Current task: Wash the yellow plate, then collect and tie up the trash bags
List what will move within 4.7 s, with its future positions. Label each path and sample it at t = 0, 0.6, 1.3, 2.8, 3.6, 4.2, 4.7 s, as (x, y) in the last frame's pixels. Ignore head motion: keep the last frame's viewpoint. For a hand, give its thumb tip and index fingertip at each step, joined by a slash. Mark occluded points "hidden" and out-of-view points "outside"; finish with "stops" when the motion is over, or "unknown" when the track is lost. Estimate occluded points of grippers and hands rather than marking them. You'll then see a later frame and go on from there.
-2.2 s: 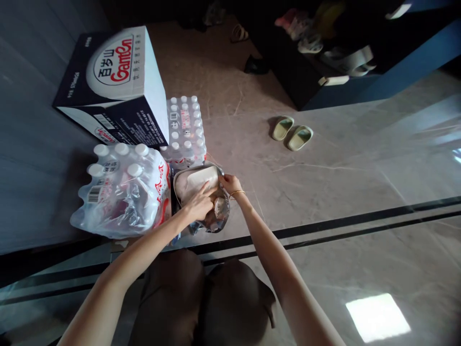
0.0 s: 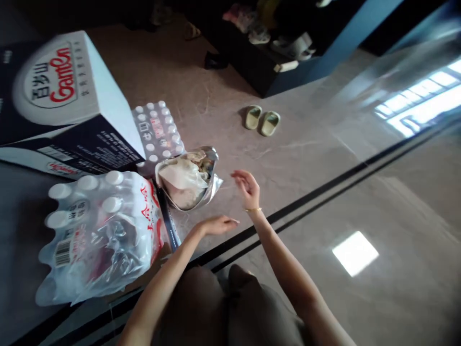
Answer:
right hand: (233, 179)/(230, 174) outside unknown

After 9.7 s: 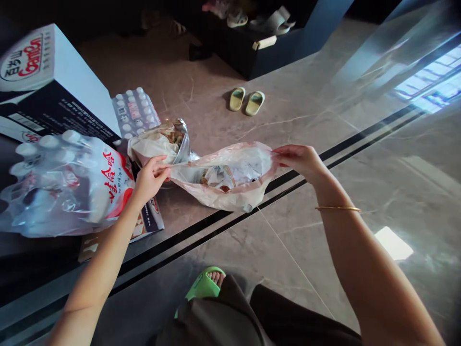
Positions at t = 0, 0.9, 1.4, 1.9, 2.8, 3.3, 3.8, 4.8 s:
white drawstring trash bag: (223, 177) (236, 196) (249, 199) (270, 209) (268, 243) (247, 231) (245, 236) (234, 225)
left hand: (172, 169)/(168, 158) (196, 207)/(185, 190) (228, 237)/(234, 220) (231, 221)/(231, 221) (271, 150)/(252, 159) (249, 107)/(232, 131) (280, 148)/(251, 163) (222, 176)/(220, 174)
right hand: (272, 157)/(273, 154) (274, 169)/(278, 157) (299, 147)/(294, 151) (337, 104)/(315, 113) (251, 183)/(239, 152) (229, 190)/(219, 195) (213, 196)/(214, 178) (237, 185)/(228, 185)

